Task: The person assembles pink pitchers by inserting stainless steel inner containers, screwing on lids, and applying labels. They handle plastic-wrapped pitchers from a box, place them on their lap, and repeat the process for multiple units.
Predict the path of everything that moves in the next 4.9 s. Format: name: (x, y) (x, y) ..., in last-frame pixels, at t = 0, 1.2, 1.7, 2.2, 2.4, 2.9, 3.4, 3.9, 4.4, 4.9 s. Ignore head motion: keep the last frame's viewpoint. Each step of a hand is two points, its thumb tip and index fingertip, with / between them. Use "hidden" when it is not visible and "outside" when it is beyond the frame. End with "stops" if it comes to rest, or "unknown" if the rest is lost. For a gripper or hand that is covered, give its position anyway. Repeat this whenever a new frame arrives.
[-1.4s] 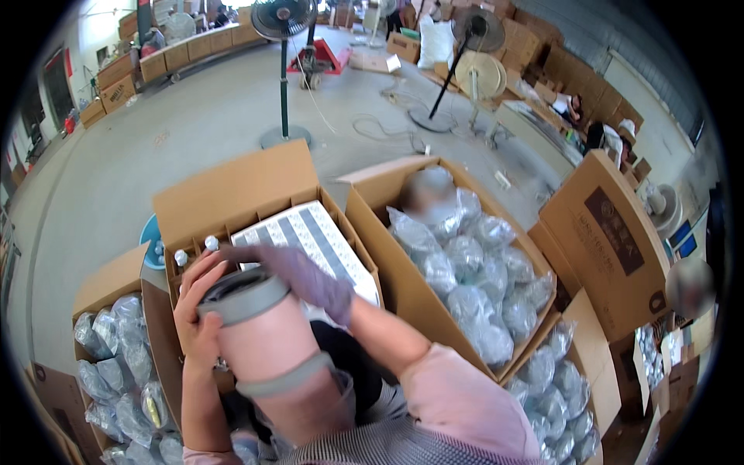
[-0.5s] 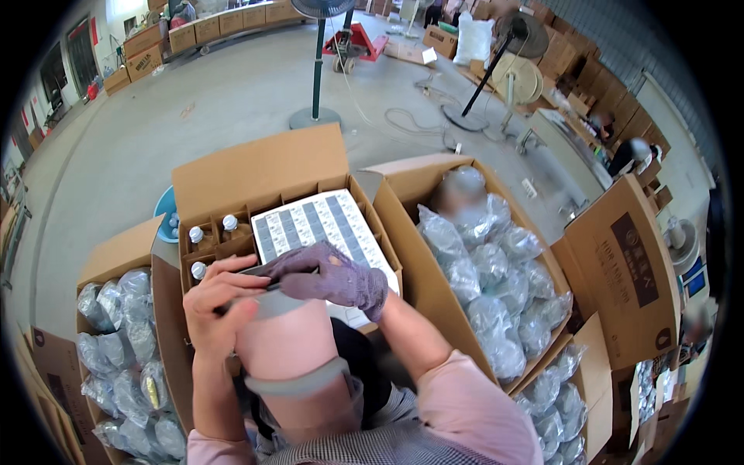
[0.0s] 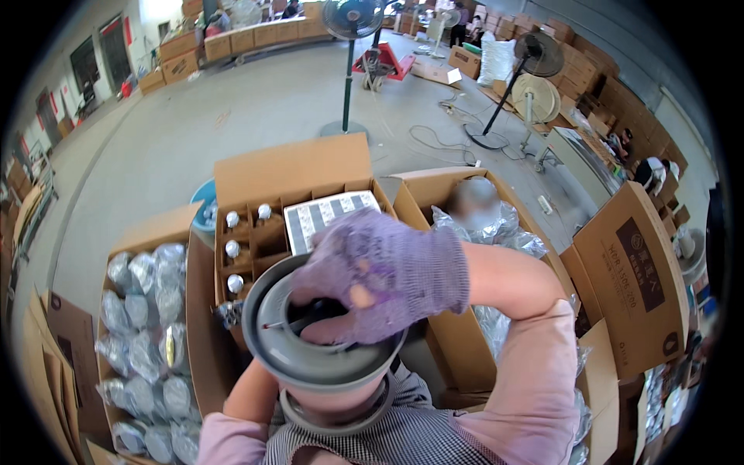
pink pitcher: (332, 389) (344, 337) (343, 329) (335, 333) (315, 344) (340, 353) (385, 340) (420, 234) (439, 179) (421, 207)
grey round screw lid: (320, 325) (360, 253) (351, 244) (332, 244) (295, 257) (294, 264) (397, 258) (408, 180) (412, 142) (424, 199)
clear plastic bag: hidden (317, 412) (312, 407) (302, 387) (290, 331) (314, 324) (384, 293) (431, 236) (436, 173) (421, 204)
left hand: (314, 265)/(335, 282) (304, 318)/(308, 309) (288, 298)/(271, 260) (268, 344)/(269, 339) (218, 238)/(228, 231) (220, 331)/(227, 315) (301, 360)/(298, 349) (347, 201)/(338, 184) (436, 192)/(442, 191) (413, 238)/(410, 239)
right hand: (329, 322)/(321, 291) (357, 256)/(362, 249) (345, 252)/(356, 244) (340, 239)/(316, 228) (276, 247)/(299, 243) (307, 295)/(304, 266) (486, 286)/(455, 269) (464, 284)/(487, 259) (442, 288)/(451, 269) (481, 252)/(485, 240)

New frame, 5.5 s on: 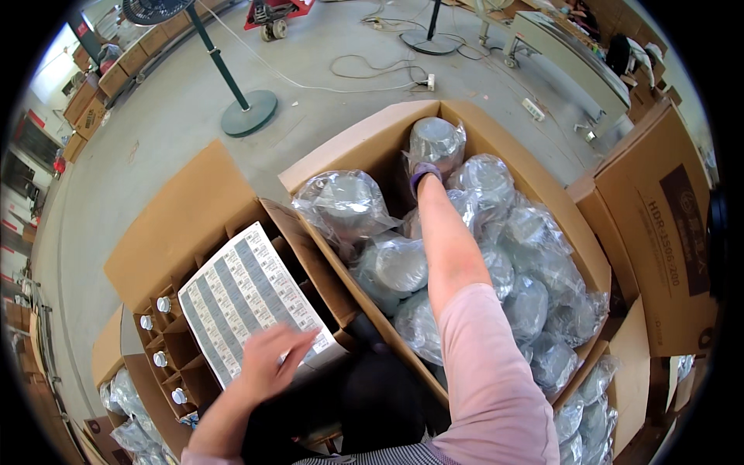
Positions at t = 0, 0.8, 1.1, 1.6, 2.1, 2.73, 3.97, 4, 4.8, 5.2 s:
pink pitcher: (434, 151) (317, 368) (238, 436) outside outside outside outside outside outside (292, 464)
clear plastic bag: (435, 144) (321, 380) (230, 431) outside outside outside outside outside outside outside
grey round screw lid: (436, 136) (232, 271) (126, 363) (160, 460) (164, 443) outside (199, 451) (206, 451) (286, 422) (277, 415)
black oval sticker: hidden hidden (182, 373) outside outside outside (202, 423) (209, 417) (213, 423) (224, 404)
left hand: (309, 341)/(316, 330) (214, 339)/(271, 308) (177, 395)/(209, 372) outside outside outside (190, 422)/(186, 425) (197, 414)/(193, 417) (203, 417)/(201, 420) (216, 399)/(208, 406)
right hand: (415, 168)/(419, 170) (299, 425)/(288, 382) (272, 460)/(263, 438) outside/(167, 444) (174, 449)/(165, 424) outside/(165, 460) outside/(201, 457) outside outside/(272, 462) outside/(265, 457)

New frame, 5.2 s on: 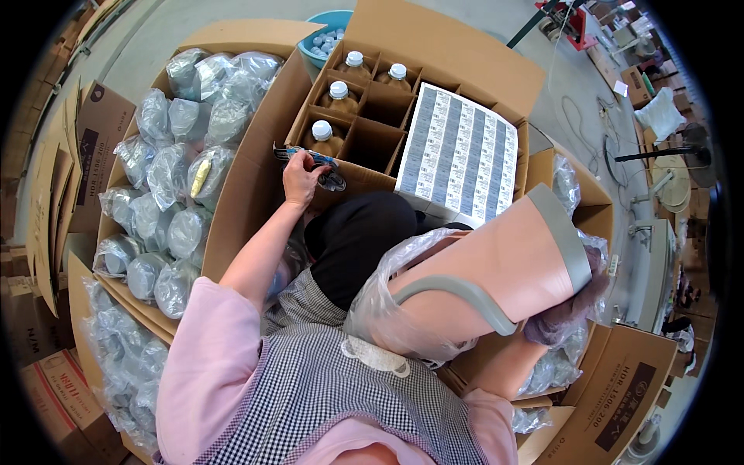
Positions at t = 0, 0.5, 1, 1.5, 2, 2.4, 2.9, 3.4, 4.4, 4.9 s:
pink pitcher: (482, 277) (470, 267) (468, 261) (448, 264) (450, 264) (446, 267) (437, 260) (436, 258) (452, 204) (452, 204)
clear plastic bag: (389, 308) (395, 322) (392, 346) (394, 362) (399, 358) (397, 362) (391, 355) (376, 335) (458, 316) (458, 316)
grey round screw lid: (561, 235) (547, 219) (548, 227) (499, 181) (498, 181) (494, 181) (490, 175) (504, 184) (511, 134) (511, 134)
blue and white barcode sticker: hidden hidden (485, 228) (475, 232) (473, 232) (469, 232) (441, 228) (324, 161) hidden hidden
sheet of grey and white labels: (459, 153) (459, 153) (459, 153) (459, 153) (459, 153) (459, 153) (459, 153) (459, 153) (472, 165) (470, 154)
left hand: (328, 169)/(310, 166) (406, 218)/(415, 187) (420, 298)/(429, 248) (454, 237)/(460, 217) (451, 213)/(462, 212) (455, 224)/(454, 220) (424, 222)/(418, 219) (331, 166)/(320, 164) (401, 150)/(398, 129) (408, 141)/(408, 120)
right hand: (605, 278)/(567, 249) (598, 246)/(554, 223) (615, 213)/(580, 182) (558, 167)/(513, 174) (555, 166)/(510, 172) (551, 165)/(505, 172) (542, 158)/(500, 170) (567, 177)/(523, 182) (447, 209)/(468, 179) (429, 174)/(446, 146)

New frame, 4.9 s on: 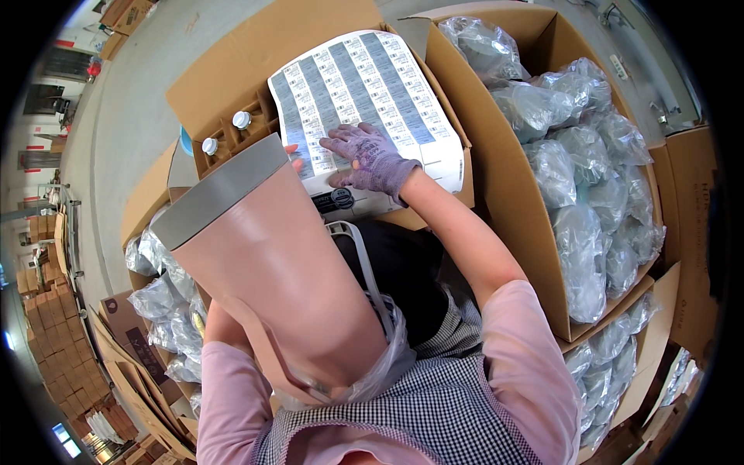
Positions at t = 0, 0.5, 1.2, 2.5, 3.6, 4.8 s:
sheet of grey and white labels: (363, 116) (345, 117) (357, 112) (361, 95) (397, 152) (399, 158)
left hand: (300, 167)/(289, 145) (298, 159)/(288, 145) (292, 150)/(284, 141) (234, 109)/(229, 112) (307, 133)/(298, 113) (294, 146)/(298, 134)
right hand: (334, 182)/(328, 139) (374, 129)/(399, 100) (429, 119)/(426, 92) (431, 46)/(442, 36) (327, 116)/(325, 105) (321, 122)/(317, 116)

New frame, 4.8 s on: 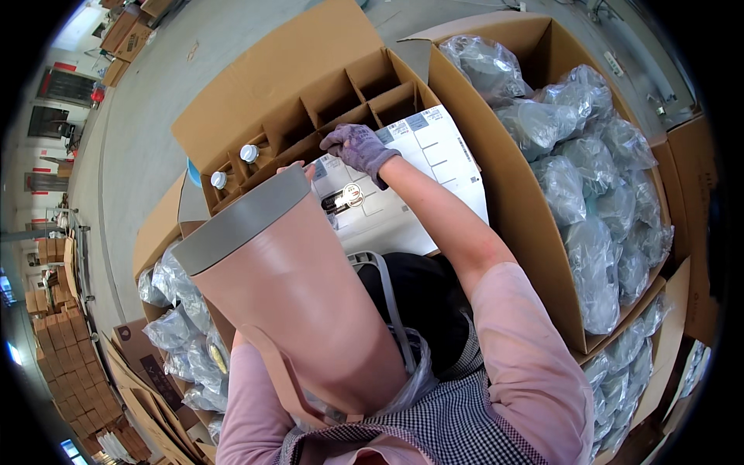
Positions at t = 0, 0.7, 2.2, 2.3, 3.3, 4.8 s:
pink pitcher: (300, 300) (300, 300) (333, 326) (333, 326) (353, 322) (339, 331)
clear plastic bag: (413, 378) (413, 378) (368, 403) (368, 403) (388, 401) (315, 400)
grey round screw lid: (242, 217) (242, 217) (255, 257) (254, 258) (268, 274) (256, 247)
sheet of grey and white labels: (407, 186) (412, 187) (383, 324) stops
grey and white barcode label: (319, 170) (276, 152) (275, 311) (276, 309) (299, 327) hidden
left hand: (302, 179)/(305, 167) (259, 176)/(260, 175) (260, 317)/(244, 310) (260, 315)/(237, 303) (353, 376)/(299, 359) (207, 336)/(187, 229)
right hand: (327, 154)/(323, 148) (338, 175)/(346, 141) (297, 307)/(241, 240) (298, 308)/(240, 242) (273, 318)/(263, 251) (267, 96)/(235, 129)

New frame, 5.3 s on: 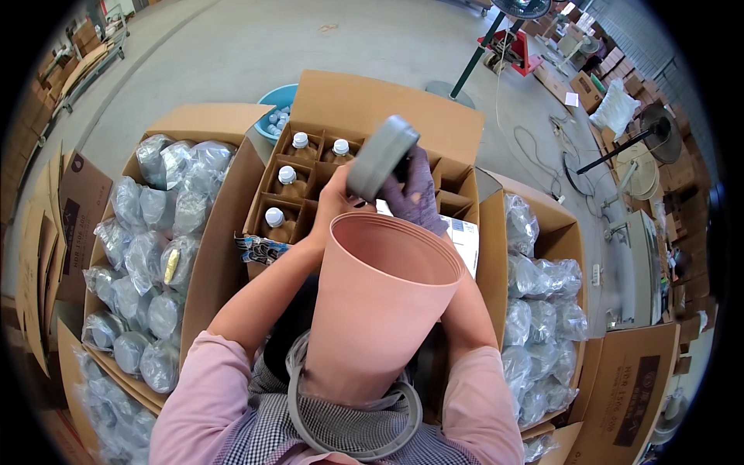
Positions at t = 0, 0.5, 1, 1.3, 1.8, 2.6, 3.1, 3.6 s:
pink pitcher: (374, 312) (374, 312) (374, 312) (374, 312) (374, 312) (368, 310) (382, 319) (384, 326)
grey round screw lid: (381, 157) (367, 159) (331, 177) (200, 195) (255, 233) (342, 159) (358, 182) (297, 152)
shiny silver inner container: (277, 226) (277, 226) (277, 226) (274, 223) (291, 141) (414, 194) (432, 259) (400, 262)
left hand: (380, 202)/(380, 162) (368, 204)/(361, 157) (317, 214)/(325, 173) (206, 203)/(176, 191) (242, 190)/(262, 208) (323, 168)/(354, 178) (338, 195)/(353, 192) (266, 180)/(267, 146)
right hand: (387, 168)/(400, 139) (383, 143)/(369, 136) (336, 161)/(329, 168) (287, 229)/(269, 214) (348, 136)/(352, 103) (421, 198)/(428, 143) (373, 231)/(393, 228) (357, 256)/(357, 227)

